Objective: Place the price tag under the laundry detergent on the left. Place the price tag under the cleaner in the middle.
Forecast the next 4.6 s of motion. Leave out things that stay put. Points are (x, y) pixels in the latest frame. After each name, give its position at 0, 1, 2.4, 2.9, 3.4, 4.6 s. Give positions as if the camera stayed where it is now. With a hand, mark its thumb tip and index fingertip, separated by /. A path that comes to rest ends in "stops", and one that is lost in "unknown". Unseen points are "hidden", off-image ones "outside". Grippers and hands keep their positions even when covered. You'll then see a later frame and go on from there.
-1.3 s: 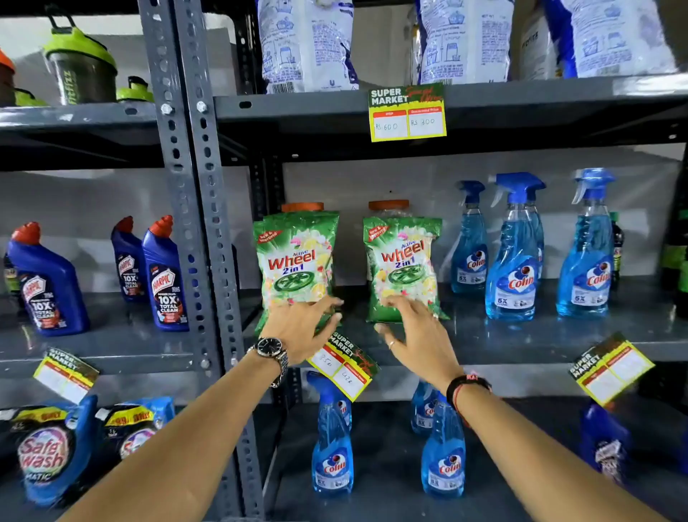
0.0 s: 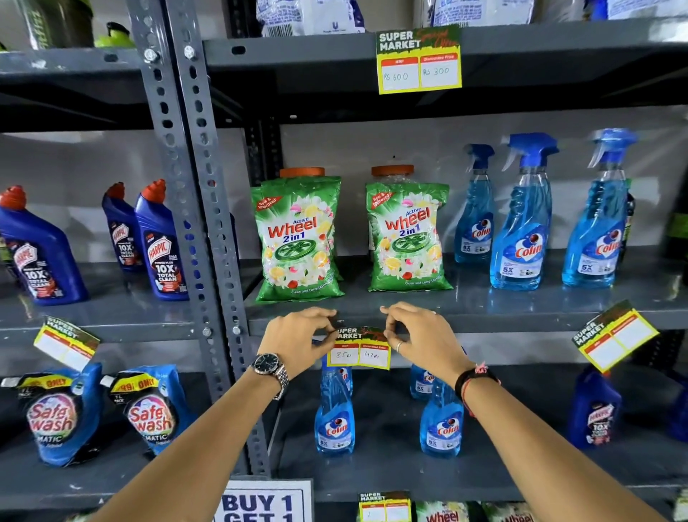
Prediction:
yellow supermarket price tag: (358, 349) (361, 341) (392, 340) stops
yellow supermarket price tag: (614, 336) (614, 336) (633, 336) (640, 345) (630, 334) (632, 333)
left hand: (336, 335)/(330, 337) (342, 316)/(327, 314) (578, 336)/(567, 336) (588, 329)/(572, 331) (584, 314)/(565, 316) (575, 312)/(568, 306)
right hand: (388, 334)/(392, 335) (372, 317)/(389, 309) (625, 309)/(618, 302) (635, 321)/(643, 322) (631, 317)/(636, 319) (636, 313)/(630, 303)

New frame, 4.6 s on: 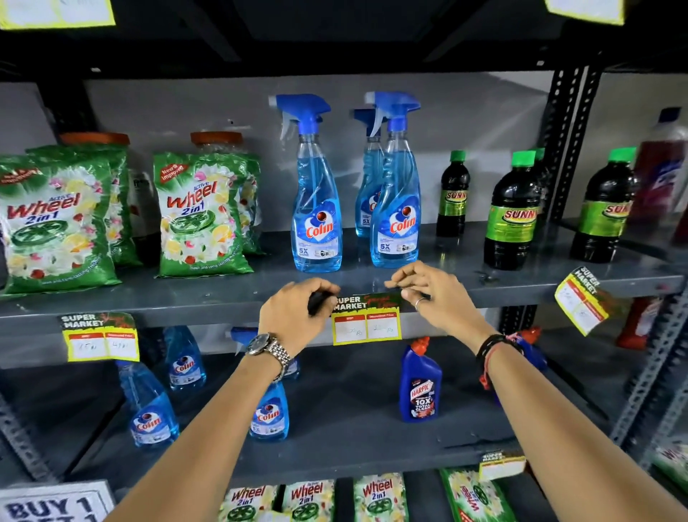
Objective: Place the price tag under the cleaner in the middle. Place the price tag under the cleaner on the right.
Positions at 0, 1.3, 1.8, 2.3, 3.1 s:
yellow supermarket price tag: (365, 319) (435, 319) stops
yellow supermarket price tag: (584, 299) (622, 302) (623, 315) (627, 303) (632, 302)
left hand: (335, 296)/(335, 290) (578, 269)/(565, 272) (572, 298)/(568, 303) (581, 283)/(572, 286) (590, 280)/(574, 279)
right hand: (405, 294)/(397, 285) (635, 289)/(631, 288) (630, 295)/(625, 297) (633, 281)/(630, 286) (619, 277)/(633, 271)

